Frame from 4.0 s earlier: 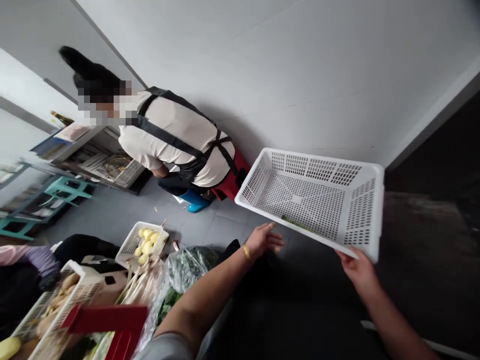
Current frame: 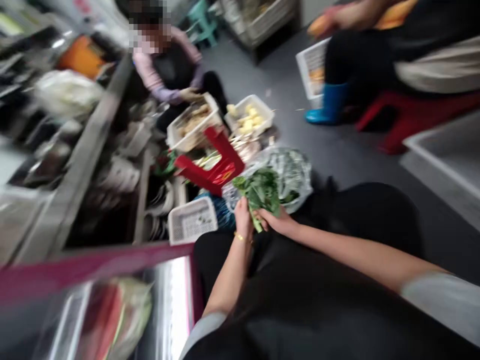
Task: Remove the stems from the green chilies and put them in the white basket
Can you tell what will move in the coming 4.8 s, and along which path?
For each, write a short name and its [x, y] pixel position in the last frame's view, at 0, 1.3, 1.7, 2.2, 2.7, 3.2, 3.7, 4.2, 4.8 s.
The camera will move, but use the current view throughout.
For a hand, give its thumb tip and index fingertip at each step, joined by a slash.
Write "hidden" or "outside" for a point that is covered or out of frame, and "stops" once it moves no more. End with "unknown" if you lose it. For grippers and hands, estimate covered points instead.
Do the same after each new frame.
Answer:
thick broccolini stalk: [253, 200] [228, 225] [228, 235] [221, 238] [227, 237] [227, 231] [227, 240] [234, 234] [217, 240]
left hand: [245, 197]/[249, 204] [224, 224]/[222, 224] [219, 222]/[224, 225] [219, 227]/[229, 231] [222, 225]/[231, 225] [223, 225]/[224, 218] [220, 222]/[223, 219] [229, 221]/[234, 217] [206, 224]/[217, 222]

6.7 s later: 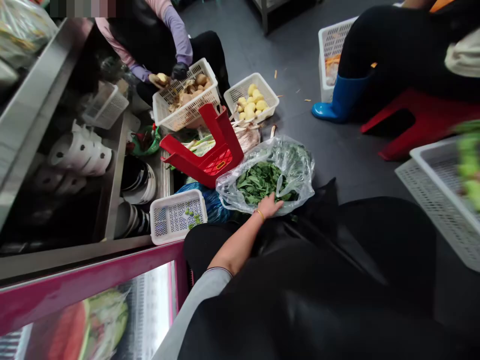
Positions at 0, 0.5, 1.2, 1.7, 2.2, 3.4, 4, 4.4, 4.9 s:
short broccolini stalk: hidden hidden [265, 163] [252, 188] [241, 203] [231, 207] [221, 219] [225, 226] [215, 221]
long leafy broccolini stalk: hidden hidden hidden [236, 171] [214, 183] [208, 199] [194, 205] [201, 202] [188, 210]
left hand: [287, 203]/[281, 195] [301, 229]/[306, 223] [260, 196]/[255, 188] [248, 196]/[256, 193] [239, 207]/[238, 203] [229, 210]/[227, 208] [221, 221]/[221, 218] [225, 232]/[229, 225] [214, 221]/[218, 227]

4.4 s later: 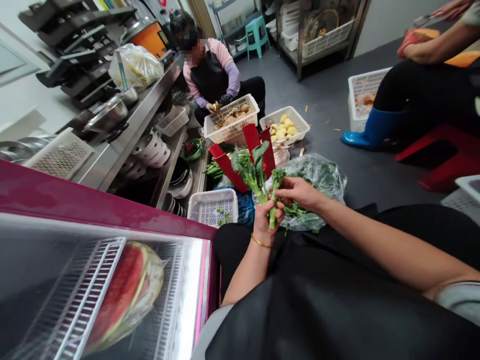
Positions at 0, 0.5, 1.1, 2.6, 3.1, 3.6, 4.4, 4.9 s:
short broccolini stalk: [275, 196] [264, 194] [272, 188] hidden hidden hidden hidden hidden
long leafy broccolini stalk: [257, 176] [244, 182] [251, 182] [228, 190] [232, 188] [301, 179] [273, 202] [265, 213]
leafy broccolini stalk: hidden hidden hidden [216, 193] [219, 188] [276, 182] [256, 208] [245, 210]
left hand: [275, 199]/[275, 200] [264, 193]/[265, 201] [275, 199]/[268, 203] [224, 201]/[235, 198] [234, 198]/[239, 194] [302, 204]/[292, 193] [279, 222]/[268, 216] [263, 224]/[265, 222]
right hand: [276, 190]/[274, 189] [281, 229]/[289, 227] [282, 220]/[286, 216] unknown

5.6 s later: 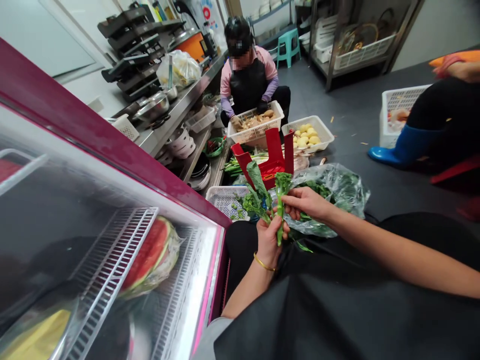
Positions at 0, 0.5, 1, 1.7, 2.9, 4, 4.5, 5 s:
long leafy broccolini stalk: [281, 205] [274, 209] [278, 210] [280, 209] [279, 213] [326, 193] hidden hidden
leafy broccolini stalk: [258, 202] [259, 201] [260, 202] [262, 199] [266, 201] [300, 194] [316, 190] [289, 187]
left hand: [279, 215]/[281, 213] [269, 212]/[281, 214] [286, 215]/[279, 212] [280, 211]/[286, 213] [273, 212]/[286, 219] [300, 194]/[303, 200] [317, 192]/[313, 196] [290, 199]/[286, 203]
right hand: [280, 195]/[285, 204] [289, 218]/[289, 222] [279, 200]/[288, 207] [281, 195]/[290, 204] [285, 198]/[288, 200] [331, 185]/[330, 191] [326, 183]/[326, 193] [285, 192]/[292, 199]

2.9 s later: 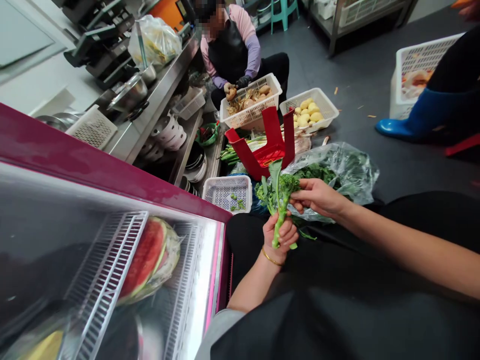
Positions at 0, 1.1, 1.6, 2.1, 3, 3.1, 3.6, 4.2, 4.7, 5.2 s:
long leafy broccolini stalk: [281, 210] [334, 182] hidden hidden hidden hidden hidden hidden hidden hidden
leafy broccolini stalk: [266, 196] [304, 185] [322, 180] [291, 178] [274, 189] [274, 191] [264, 198] [288, 202] [290, 203] [294, 210]
left hand: [274, 208]/[289, 215] [304, 186]/[308, 191] [325, 183]/[319, 187] [293, 192]/[289, 196] [275, 189]/[275, 196] [273, 190]/[278, 194] [264, 191]/[270, 198] [286, 198]/[294, 206] [288, 198]/[289, 208] [288, 199]/[288, 209]
right hand: [287, 194]/[291, 195] [340, 174]/[339, 180] [334, 171]/[334, 181] [287, 185]/[295, 191] [291, 221]/[295, 221] [293, 200]/[299, 210] [298, 218]/[305, 224] [284, 193]/[290, 197] [287, 197]/[296, 205] [287, 200]/[298, 209]

